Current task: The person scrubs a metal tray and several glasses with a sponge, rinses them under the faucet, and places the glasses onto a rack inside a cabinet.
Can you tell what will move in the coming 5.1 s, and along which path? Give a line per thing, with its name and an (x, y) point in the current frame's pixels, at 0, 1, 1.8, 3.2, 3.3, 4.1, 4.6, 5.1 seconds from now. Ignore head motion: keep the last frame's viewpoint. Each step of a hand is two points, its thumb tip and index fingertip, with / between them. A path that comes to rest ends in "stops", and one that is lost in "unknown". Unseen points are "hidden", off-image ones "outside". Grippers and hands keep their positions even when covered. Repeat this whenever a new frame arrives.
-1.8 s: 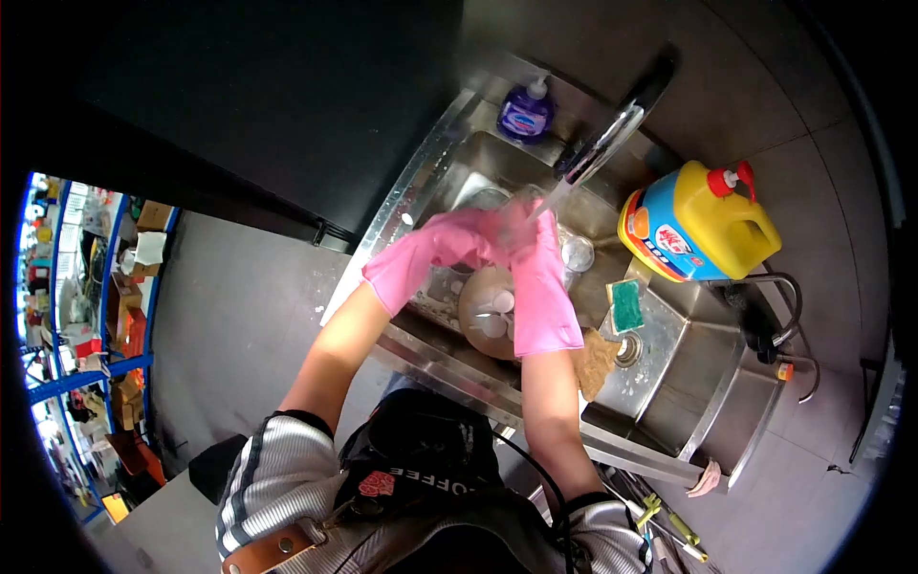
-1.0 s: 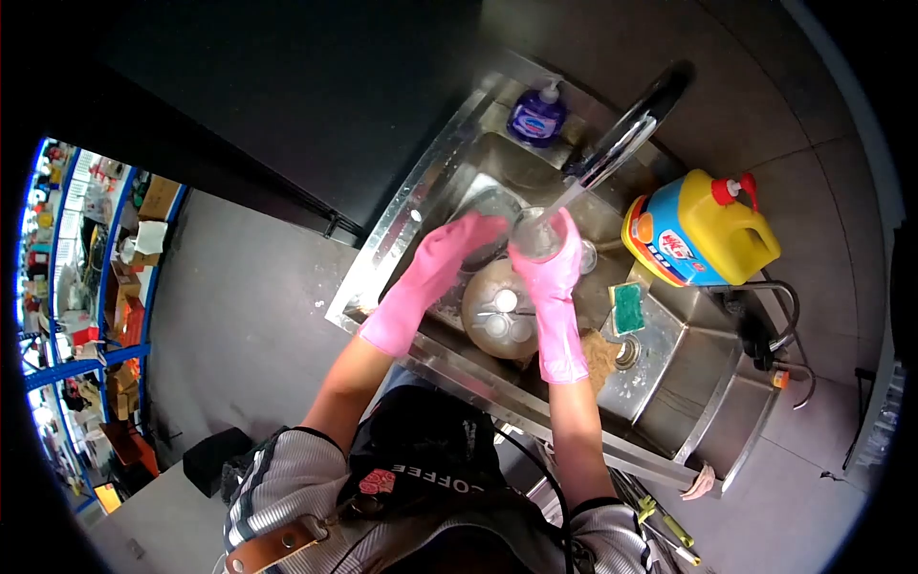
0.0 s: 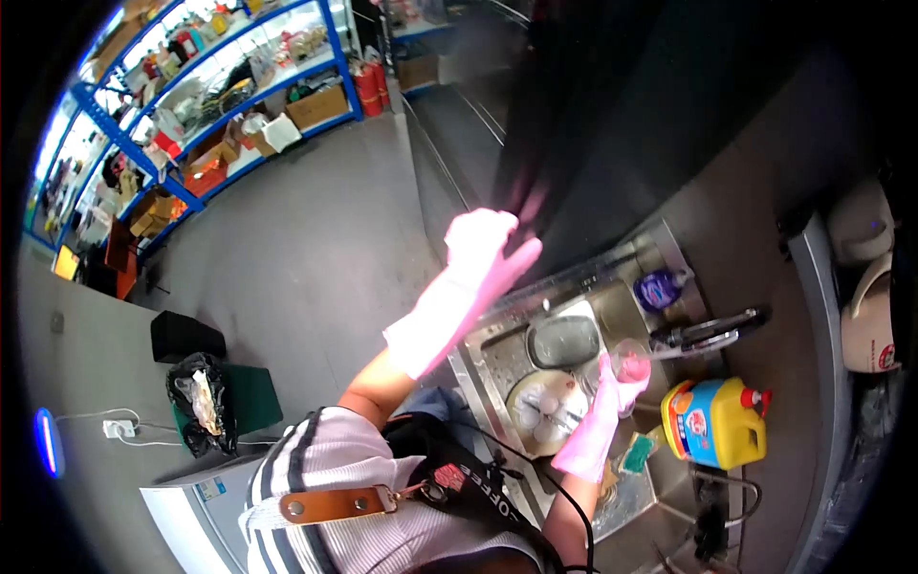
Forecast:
tall clear drinking glass: (630, 364) (626, 344) (629, 350) (614, 352) (619, 353) (604, 371) (618, 375) (595, 329)
black-framed glass cabinet door: (459, 122) (306, 103) (281, 101) stops
left hand: (537, 249)/(512, 231) (361, 288)/(339, 253) (424, 356)/(415, 361) (600, 326)/(618, 344) (607, 329)/(626, 345) (627, 369)/(630, 335) (643, 380)/(642, 352) (600, 302)/(607, 313)
right hand: (601, 356)/(645, 360) (611, 333)/(653, 338) (608, 348)/(650, 347) (613, 344)/(637, 345) (613, 349)/(644, 350) (584, 361)/(597, 356) (624, 384)/(625, 364) (612, 377)/(611, 363)

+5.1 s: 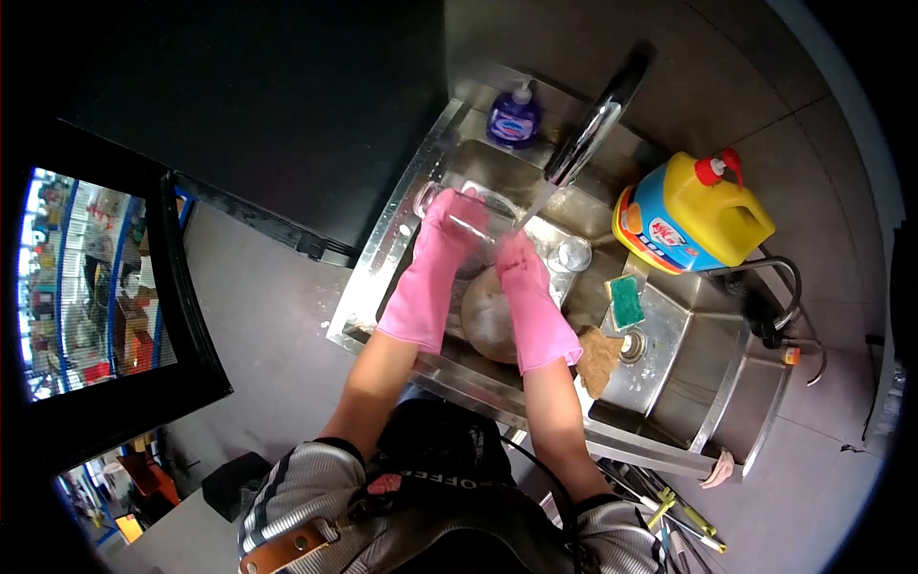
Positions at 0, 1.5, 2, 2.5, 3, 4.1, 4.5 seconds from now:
tall clear drinking glass: (465, 217) (527, 243) (486, 224) (520, 236) (509, 233) (517, 244) (490, 229)
left hand: (444, 188)/(466, 190) (546, 261)/(553, 249) (468, 199)/(482, 200) (506, 211)/(527, 217) (514, 231)/(521, 225) (498, 268)/(501, 245) (498, 269)/(477, 226)
right hand: (536, 243)/(522, 230) (596, 296)/(592, 286) (602, 299)/(597, 289) (603, 301)/(599, 292) (574, 292)/(568, 286) (527, 199)/(527, 212) (509, 195)/(504, 194)

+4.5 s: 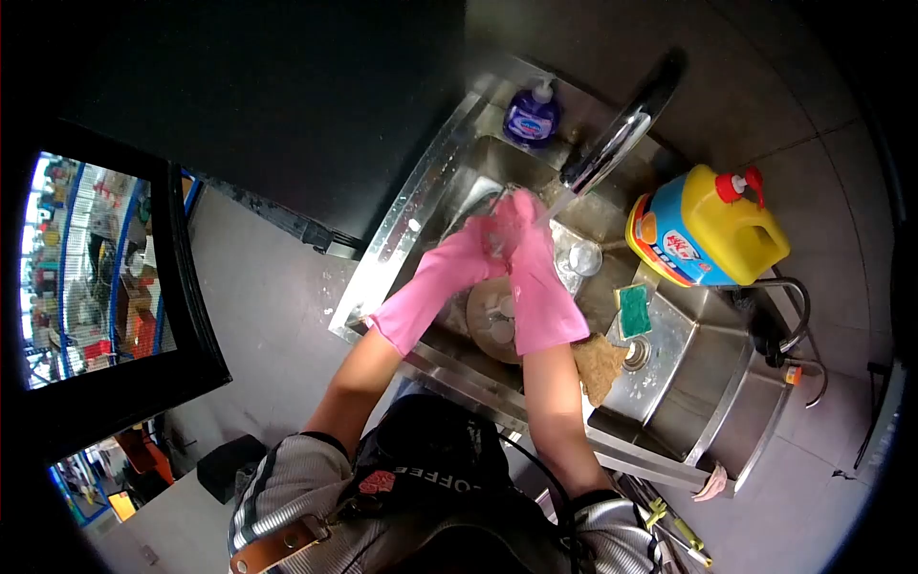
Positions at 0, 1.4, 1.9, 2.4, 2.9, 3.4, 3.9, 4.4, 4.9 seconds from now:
tall clear drinking glass: (502, 230) (526, 233) (539, 240) (514, 235) (549, 223) (514, 258) (494, 232) (492, 217) (495, 243)
left hand: (507, 272)/(489, 225) (504, 247)/(518, 216) (513, 286)/(532, 246) (454, 255)/(461, 237) (465, 262)/(477, 253) (488, 224)/(520, 236) (492, 211)/(488, 193) (522, 242)/(491, 178) (499, 253)/(495, 191)
right hand: (524, 196)/(518, 195) (573, 214)/(555, 210) (520, 245)/(571, 211) (488, 249)/(536, 209) (527, 222)/(578, 197) (483, 262)/(535, 223) (510, 303)/(534, 268) (542, 273)/(537, 256) (480, 310)/(527, 250)

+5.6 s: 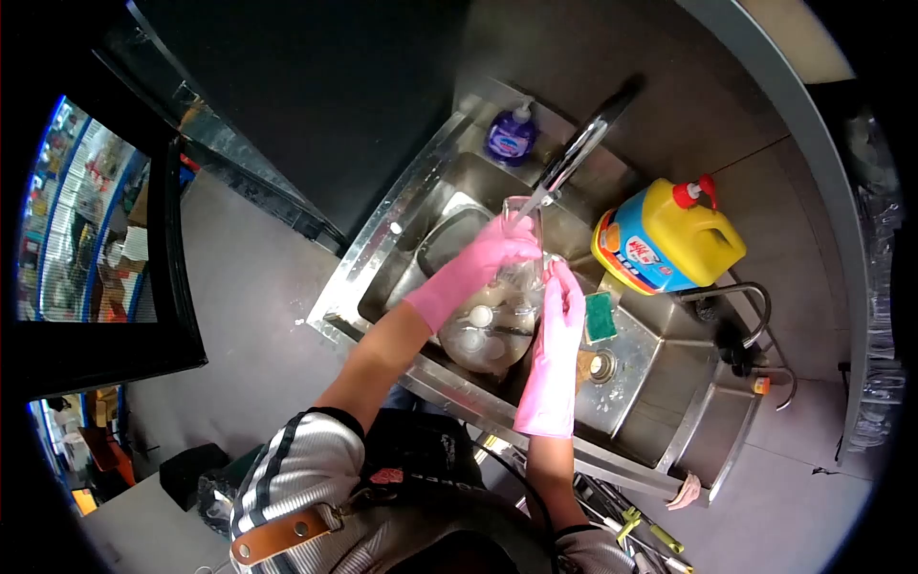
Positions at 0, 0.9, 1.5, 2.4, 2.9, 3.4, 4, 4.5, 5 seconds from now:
tall clear drinking glass: (524, 243) (373, 265) (142, 83) (194, 55) (195, 64) (188, 69) (182, 68) (189, 58) (192, 58)
left hand: (527, 255)/(534, 230) (356, 255)/(384, 235) (179, 74)/(155, 76) (215, 55)/(199, 50) (222, 66)/(200, 63) (217, 71)/(197, 55) (193, 64)/(181, 57) (205, 49)/(192, 59) (212, 55)/(199, 59)
right hand: (553, 282)/(561, 266) (533, 286)/(514, 276) (531, 288)/(516, 278) (513, 309)/(501, 296) (511, 308)/(501, 294) (513, 312)/(503, 298) (497, 296)/(490, 288) (489, 286)/(482, 282) (486, 287)/(481, 283)

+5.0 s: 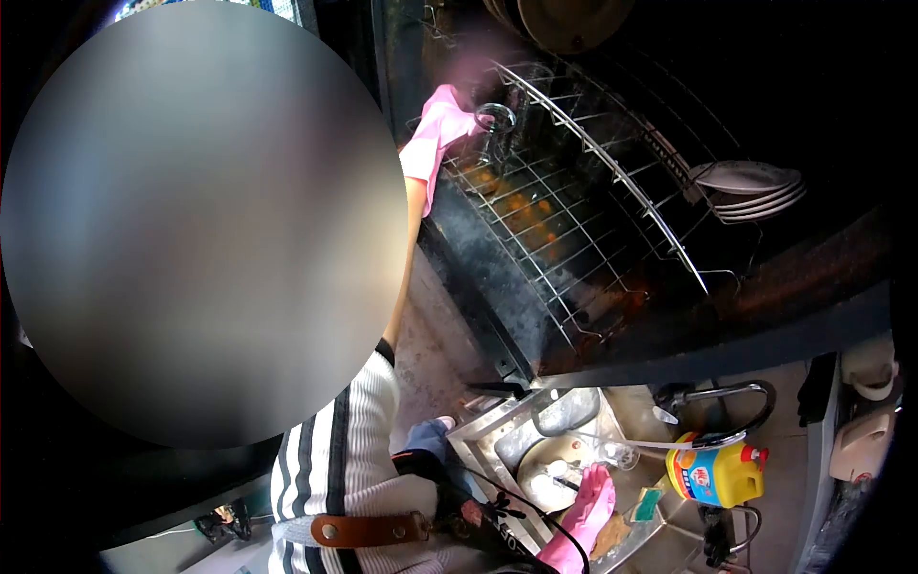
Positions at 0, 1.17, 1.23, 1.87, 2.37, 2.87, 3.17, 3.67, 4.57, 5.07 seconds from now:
small clear drinking glass: (620, 455) (620, 455) (620, 455) (622, 449) (608, 454) (635, 447) (636, 445) (621, 437) (632, 452) (614, 431)
left hand: (487, 125)/(463, 109) (432, 141)/(443, 136) (430, 199)/(457, 191) (589, 454)/(584, 461) (601, 468)/(617, 431) (631, 450)/(635, 439) (643, 441)/(640, 434) (607, 422)/(610, 421) (633, 433)/(634, 435) (625, 408)/(621, 404)
right hand: (613, 480)/(606, 472) (614, 483)/(609, 473) (616, 481)/(614, 474) (633, 458)/(633, 449) (606, 458)/(604, 455) (654, 447)/(648, 441) (646, 437)/(642, 431) (617, 432)/(636, 428) (617, 443)/(647, 441) (610, 460)/(637, 445)

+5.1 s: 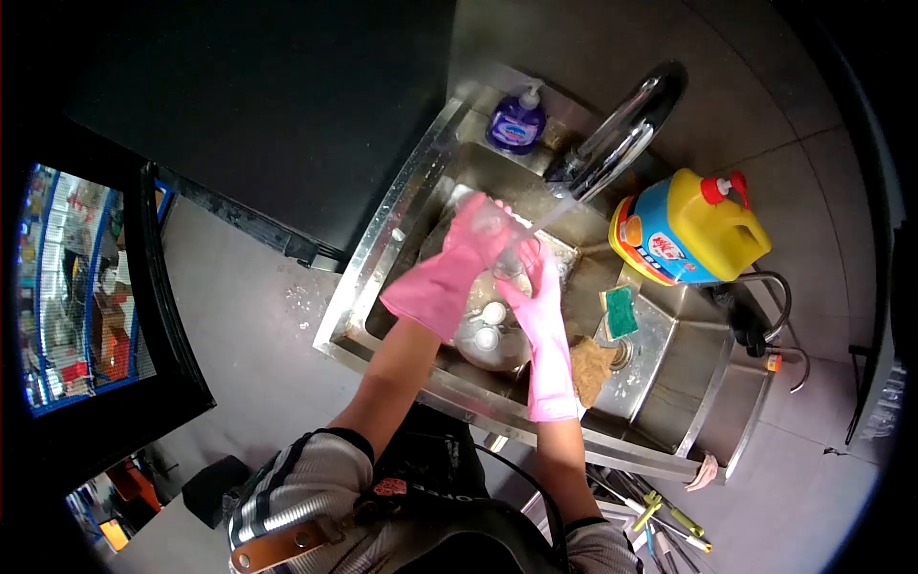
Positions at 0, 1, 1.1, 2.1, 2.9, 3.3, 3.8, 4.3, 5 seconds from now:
small clear drinking glass: (498, 238) (491, 249) (505, 246) (503, 232) (506, 234) (502, 248) (538, 242) (532, 246) (509, 241)
left hand: (497, 205)/(495, 203) (475, 222)/(495, 225) (486, 224)/(512, 233) (488, 200)/(498, 207) (501, 201)/(521, 218) (490, 215)/(518, 237) (544, 229)/(543, 233) (526, 252)/(516, 242) (489, 204)/(509, 210)
right hand: (505, 278)/(532, 240) (560, 296)/(553, 294) (542, 282)/(533, 275) (484, 204)/(487, 219) (494, 212)/(481, 215) (520, 244)/(528, 229) (545, 243)/(544, 247) (551, 256)/(554, 234) (520, 244)/(519, 232)

